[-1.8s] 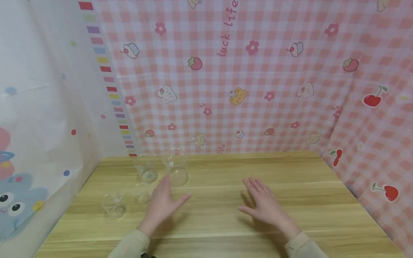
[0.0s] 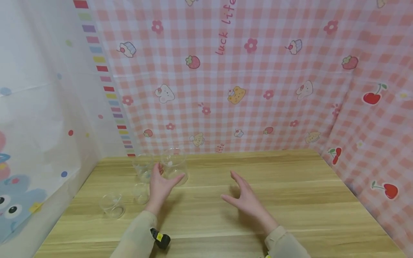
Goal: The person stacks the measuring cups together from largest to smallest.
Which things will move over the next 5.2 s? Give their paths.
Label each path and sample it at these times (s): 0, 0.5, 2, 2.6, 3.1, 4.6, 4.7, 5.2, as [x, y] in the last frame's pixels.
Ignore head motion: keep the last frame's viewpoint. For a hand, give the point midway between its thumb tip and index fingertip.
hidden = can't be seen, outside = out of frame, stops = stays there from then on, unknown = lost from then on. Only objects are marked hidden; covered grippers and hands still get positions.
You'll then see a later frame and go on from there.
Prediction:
large clear measuring beaker: [176, 167] [176, 167] [176, 169] [184, 174] [194, 181] [211, 186] stops
left hand: [172, 166] [173, 162] [178, 162] [183, 166] [192, 172] [210, 178] stops
right hand: [225, 180] [223, 180] [218, 176] [215, 176] [213, 176] [213, 179] stops

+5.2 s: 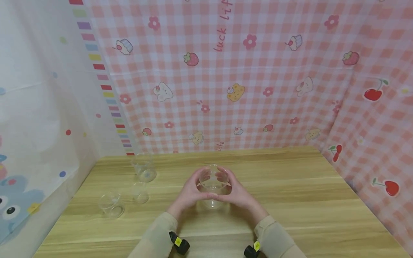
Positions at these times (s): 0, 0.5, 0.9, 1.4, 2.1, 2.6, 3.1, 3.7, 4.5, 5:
left hand: [212, 178] [212, 178] [212, 178] [210, 178] [199, 180] [192, 179] [181, 172] [167, 163] [152, 159] [145, 157]

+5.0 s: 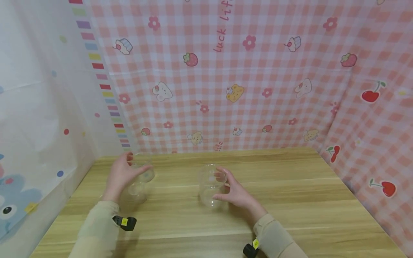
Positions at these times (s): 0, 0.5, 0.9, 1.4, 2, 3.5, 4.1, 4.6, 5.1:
medium clear measuring beaker: [143, 168] [143, 168] [143, 168] [143, 168] [145, 168] [160, 169] [170, 168] [174, 169] [177, 168]
left hand: [144, 157] [145, 154] [146, 154] [147, 156] [148, 158] [165, 157] [173, 158] [178, 158] [180, 158]

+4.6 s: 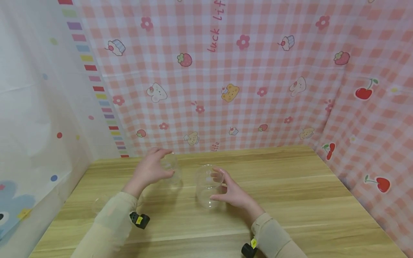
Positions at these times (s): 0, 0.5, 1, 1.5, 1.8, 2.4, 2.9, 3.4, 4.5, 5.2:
medium clear measuring beaker: [169, 171] [172, 169] [175, 165] [175, 159] [177, 156] [182, 154] [188, 155] [196, 158] [205, 165] [208, 170]
left hand: [174, 159] [176, 159] [177, 156] [177, 151] [179, 148] [183, 147] [189, 148] [196, 152] [207, 158] [209, 163]

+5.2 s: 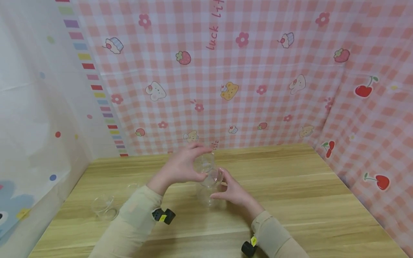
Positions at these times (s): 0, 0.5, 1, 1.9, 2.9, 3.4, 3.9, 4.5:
medium clear measuring beaker: [207, 169] [208, 172] [209, 175] [210, 180] stops
left hand: [209, 161] [210, 164] [210, 166] [212, 172] stops

